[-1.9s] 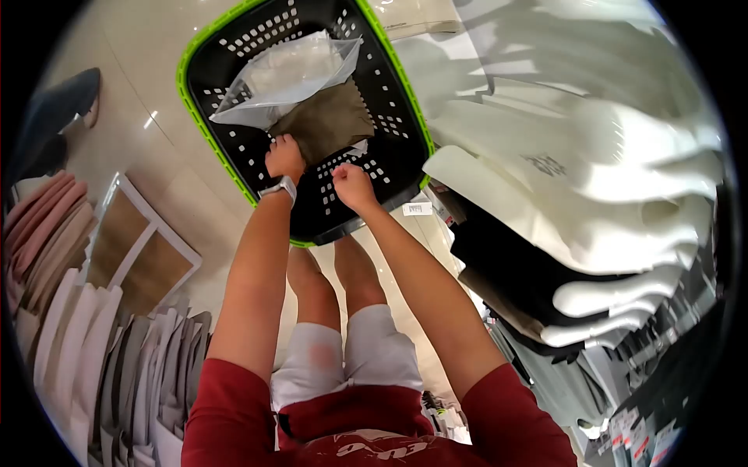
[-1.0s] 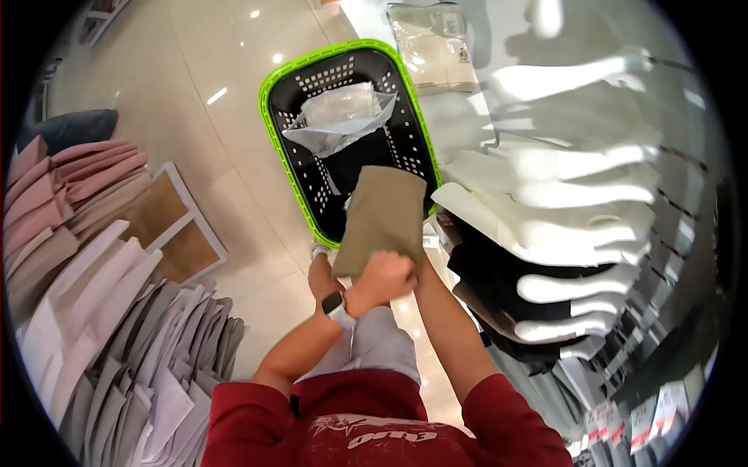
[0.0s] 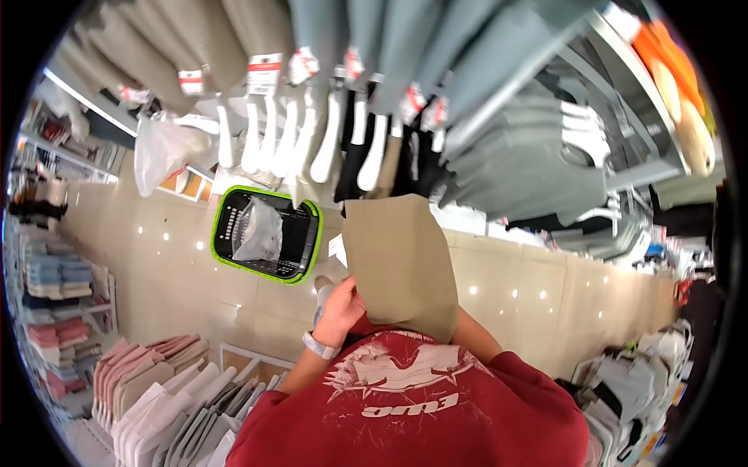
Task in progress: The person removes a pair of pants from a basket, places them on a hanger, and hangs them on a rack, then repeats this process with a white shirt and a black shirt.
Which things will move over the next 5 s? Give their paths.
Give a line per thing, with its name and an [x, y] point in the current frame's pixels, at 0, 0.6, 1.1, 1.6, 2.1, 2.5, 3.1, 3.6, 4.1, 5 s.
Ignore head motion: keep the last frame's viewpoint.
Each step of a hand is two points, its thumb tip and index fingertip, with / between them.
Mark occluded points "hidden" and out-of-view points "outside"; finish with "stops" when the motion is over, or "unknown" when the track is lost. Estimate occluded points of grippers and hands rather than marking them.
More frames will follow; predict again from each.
olive-brown shirt: [400, 263] [452, 261] [454, 276] [437, 270] [442, 280] [439, 270] [443, 279] [439, 278] [407, 278] [320, 241]
left hand: [357, 272]/[364, 265] [467, 284]/[462, 264] [454, 287]/[453, 278] [451, 300]/[446, 291] [437, 267]/[433, 261] [406, 245]/[387, 255] [395, 255]/[380, 262] [375, 249]/[366, 257] [341, 263]/[324, 277] [343, 266]/[330, 277]

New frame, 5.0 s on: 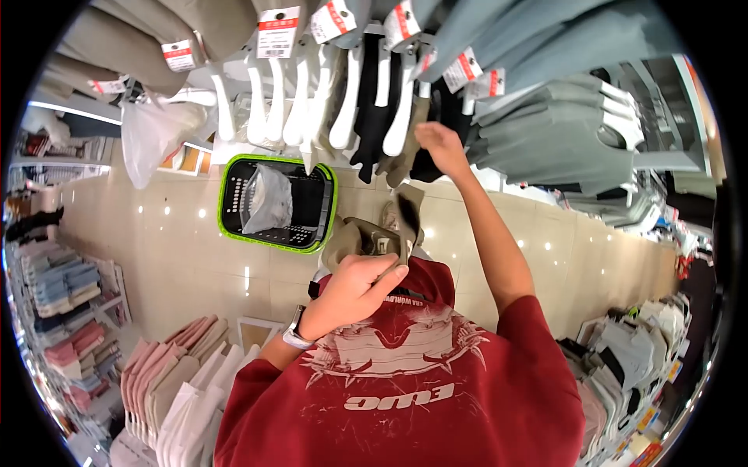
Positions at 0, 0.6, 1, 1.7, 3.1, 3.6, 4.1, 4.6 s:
olive-brown shirt: [372, 239] [355, 218] [368, 229] [350, 233] [364, 211] [360, 214] [373, 226] [378, 244]
white plastic hanger: [400, 119] [404, 124] [442, 148] [473, 234] [445, 237] [421, 223] [427, 238] [402, 210]
left hand: [404, 269]/[386, 279] [380, 255]/[372, 267] [368, 251]/[358, 266] [336, 225]/[326, 245] [335, 226]/[339, 208] [357, 216]/[346, 214] [402, 265]/[376, 242] [407, 232]/[377, 211]
right hand: [421, 136]/[420, 131] [397, 74]/[408, 73] [431, 100]/[441, 97] [503, 257]/[506, 250] [469, 257]/[469, 229] [432, 243]/[433, 217] [431, 264]/[425, 239] [445, 232]/[461, 219]

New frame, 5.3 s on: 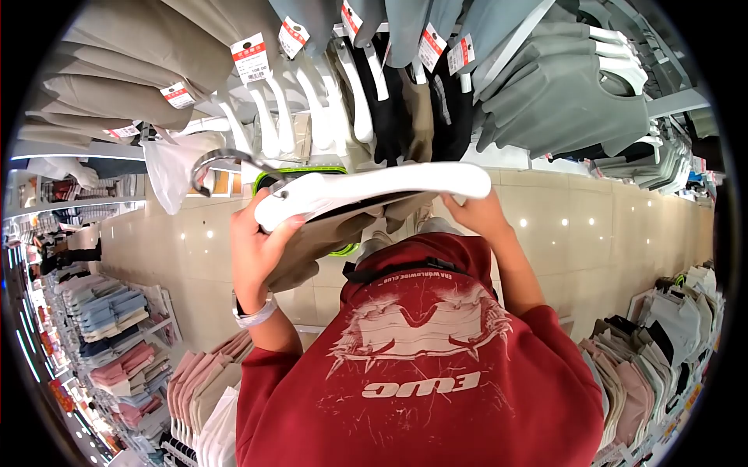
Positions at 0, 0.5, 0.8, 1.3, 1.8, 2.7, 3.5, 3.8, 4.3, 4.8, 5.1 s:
olive-brown shirt: [333, 233] [333, 230] [330, 231] [378, 214] [398, 198] [405, 202] [418, 167] [409, 147] [407, 134] stops
white plastic hanger: [345, 189] [334, 193] [331, 190] [323, 204] [390, 211] [463, 183] [422, 120] [407, 77] [392, 66] stops
left hand: [303, 214]/[287, 203] [276, 220]/[270, 210] [273, 213]/[267, 205] [307, 232]/[286, 209] [354, 238]/[339, 199] [384, 160]/[383, 142] [381, 137]/[365, 142] [379, 141]/[365, 149] [390, 144]/[373, 152] [390, 187]/[390, 186] [372, 213]/[374, 213]
right hand: [445, 200]/[447, 186] [492, 195]/[493, 189] [491, 199]/[490, 190] [448, 231]/[435, 188] [456, 224]/[460, 198] [484, 231]/[495, 222] [444, 158]/[460, 156] [420, 112]/[435, 111] [392, 95]/[408, 85] [411, 158]/[423, 157] [419, 203]/[421, 206]

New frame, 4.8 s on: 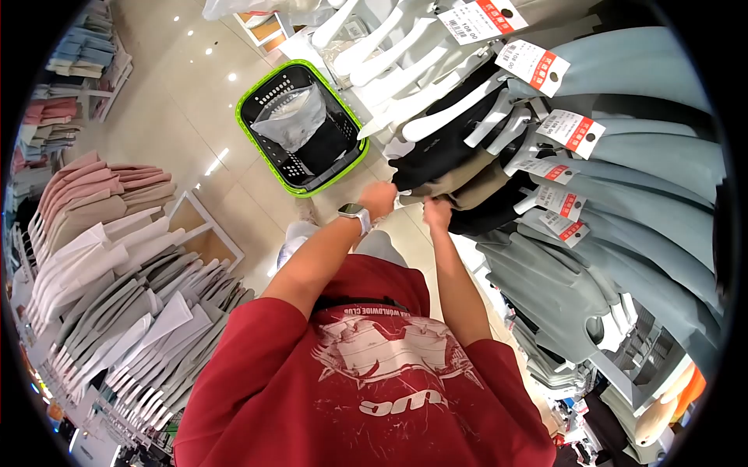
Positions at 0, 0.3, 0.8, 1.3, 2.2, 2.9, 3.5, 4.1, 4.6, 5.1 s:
black shirt: [324, 145] [324, 145] [324, 145] [324, 145] [317, 144] [280, 142] [289, 263] [396, 406] [477, 433] [511, 416]
left hand: [390, 200]/[391, 199] [355, 200]/[355, 200] [278, 185]/[277, 185] [296, 175]/[297, 174] [318, 168]/[317, 162] [291, 171]/[291, 154] [277, 277]/[289, 278] [395, 424]/[403, 417] [451, 423]/[460, 416] [526, 430]/[524, 424]
right hand: [427, 196]/[434, 204] [392, 228]/[391, 231] [305, 199]/[305, 203] [303, 169]/[305, 171] [338, 146]/[340, 146] [284, 167]/[286, 162] [336, 280]/[342, 259] [393, 381]/[398, 372] [490, 439]/[507, 432] [481, 381]/[488, 369]

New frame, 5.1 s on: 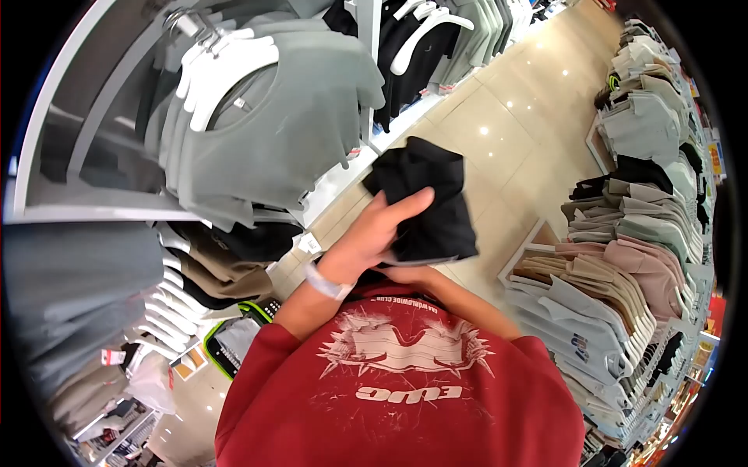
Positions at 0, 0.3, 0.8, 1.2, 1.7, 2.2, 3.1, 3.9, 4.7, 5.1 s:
black shirt: [427, 204] [412, 189] [457, 123] [519, 89] [526, 56] [528, 32] [547, 14] [548, 10] [560, 25] [559, 23]
left hand: [428, 191]/[439, 176] [403, 150]/[417, 164] [431, 157]/[429, 155] [509, 64]/[511, 71] [506, 41]/[510, 51] [516, 29]/[514, 34] [550, 10]/[537, 3] [527, 30]/[523, 29] [556, 30]/[554, 26] [529, 38]/[530, 31]
right hand: [365, 263]/[359, 243] [398, 213]/[389, 196] [501, 101]/[485, 98] [519, 87]/[515, 79] [530, 67]/[512, 37] [521, 30]/[508, 23] [548, 21]/[532, 17] outside [557, 29]/[555, 32] [563, 10]/[554, 15]

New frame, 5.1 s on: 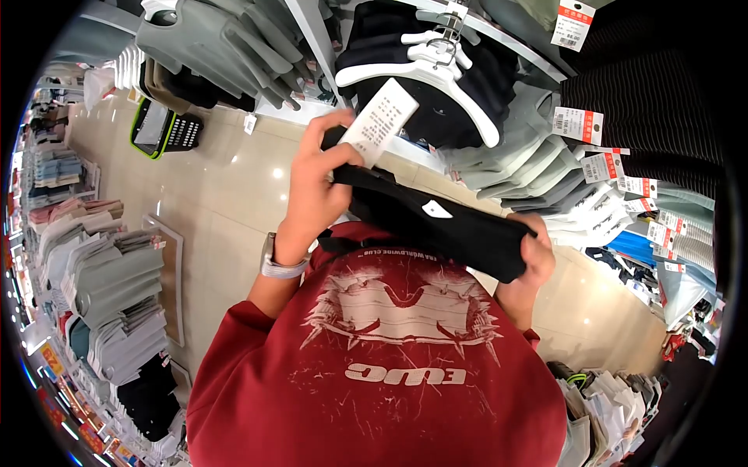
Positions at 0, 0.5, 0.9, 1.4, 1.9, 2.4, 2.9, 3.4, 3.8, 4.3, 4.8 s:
black shirt: [438, 225] [440, 230] [444, 230] [461, 231] [425, 232] [425, 220] [410, 208] [394, 195] [388, 192] [309, 172] [290, 141]
white plastic hanger: [430, 75] [430, 75] [430, 75] [430, 75] [430, 75] [430, 75] [430, 75] [430, 75] [430, 75] [424, 74] [397, 95]
left hand: [346, 166]/[357, 161] [336, 205]/[348, 196] [357, 166]/[378, 154] [365, 185]/[360, 176] [449, 245]/[442, 227] [417, 208]/[419, 190] [377, 171]/[399, 186] [283, 173]/[304, 144] [304, 210]/[328, 200] [319, 160]/[317, 177] [257, 131]/[257, 160]
right hand: [524, 240]/[503, 223] [529, 215]/[500, 202] [523, 245]/[495, 237] [542, 248]/[505, 236] [437, 271]/[441, 245] [472, 226]/[462, 212] [473, 215]/[486, 195] [497, 215]/[496, 204] [489, 186]/[489, 183] [440, 90]/[453, 76] [444, 119]/[447, 103]

